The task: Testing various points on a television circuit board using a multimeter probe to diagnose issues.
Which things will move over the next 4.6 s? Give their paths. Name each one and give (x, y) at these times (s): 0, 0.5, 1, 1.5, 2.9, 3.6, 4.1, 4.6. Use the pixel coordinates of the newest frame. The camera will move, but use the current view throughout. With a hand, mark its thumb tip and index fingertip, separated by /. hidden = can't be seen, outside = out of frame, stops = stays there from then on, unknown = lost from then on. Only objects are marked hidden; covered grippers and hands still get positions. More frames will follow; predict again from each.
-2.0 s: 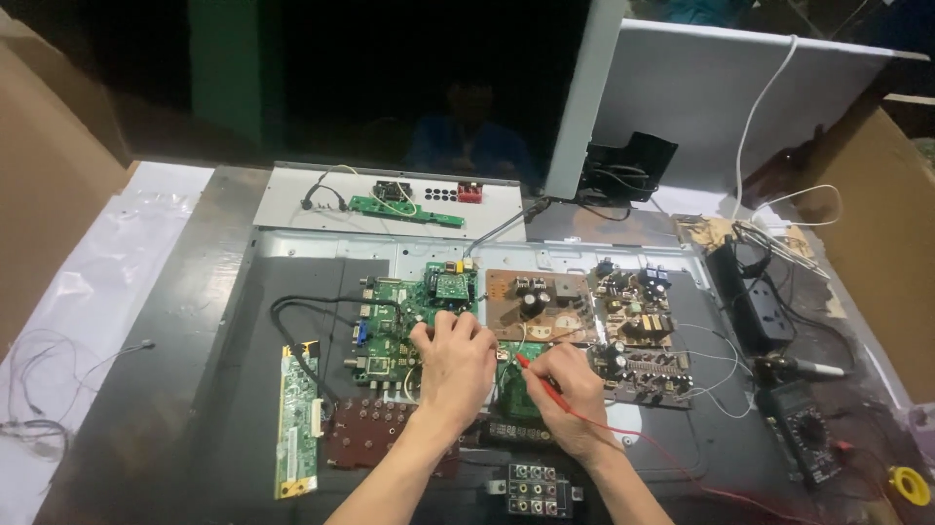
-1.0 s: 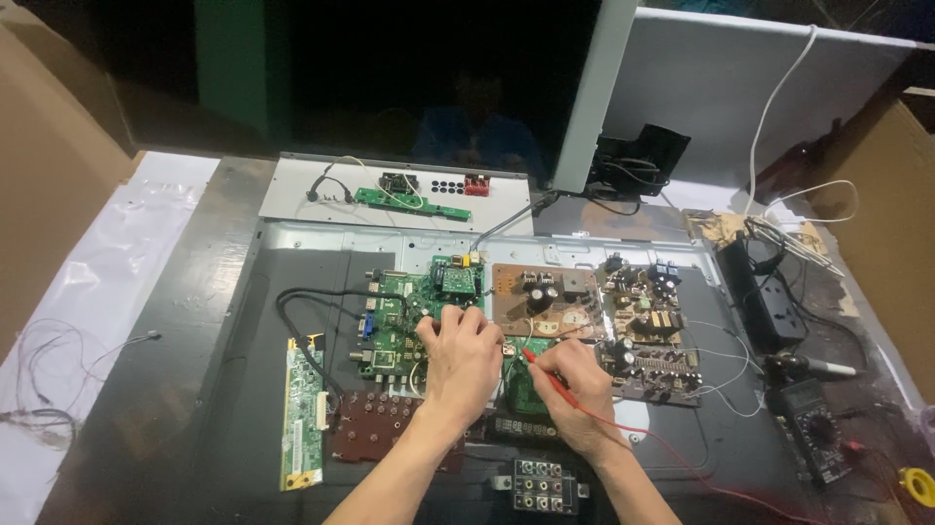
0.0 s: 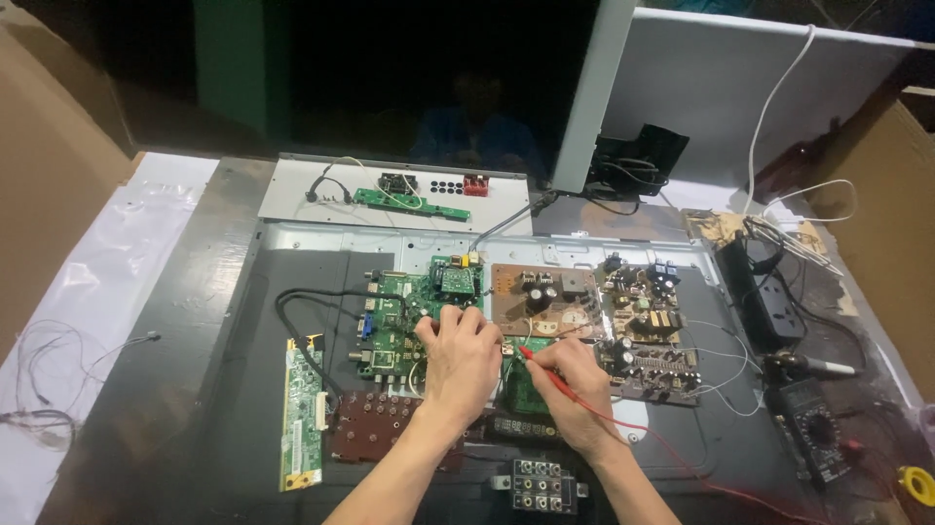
red multimeter probe: (549, 375) (552, 374) (600, 368) (602, 445) (526, 404) (521, 400) (632, 413) (618, 451)
left hand: (493, 341)/(495, 344) (496, 342)/(495, 344) (492, 346)/(492, 336) (483, 408)/(483, 404) (455, 411)/(458, 403) (455, 413)/(458, 412) (511, 395)/(513, 385) (535, 392)/(529, 391)
right hand: (529, 364)/(533, 378) (533, 364)/(537, 377) (571, 359)/(570, 350) (577, 431)/(576, 428) (505, 395)/(502, 391) (499, 393)/(494, 390) (617, 394)/(607, 395) (607, 429)/(599, 437)

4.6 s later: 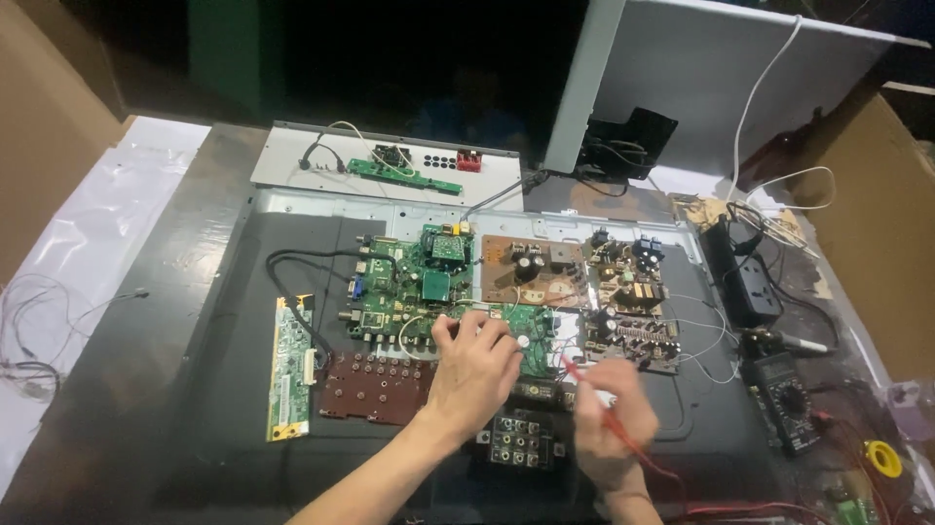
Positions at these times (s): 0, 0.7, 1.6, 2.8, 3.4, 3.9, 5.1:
red multimeter probe: (596, 404) (563, 386) stops
right hand: (587, 384)/(579, 391) (548, 370)/(548, 376) stops

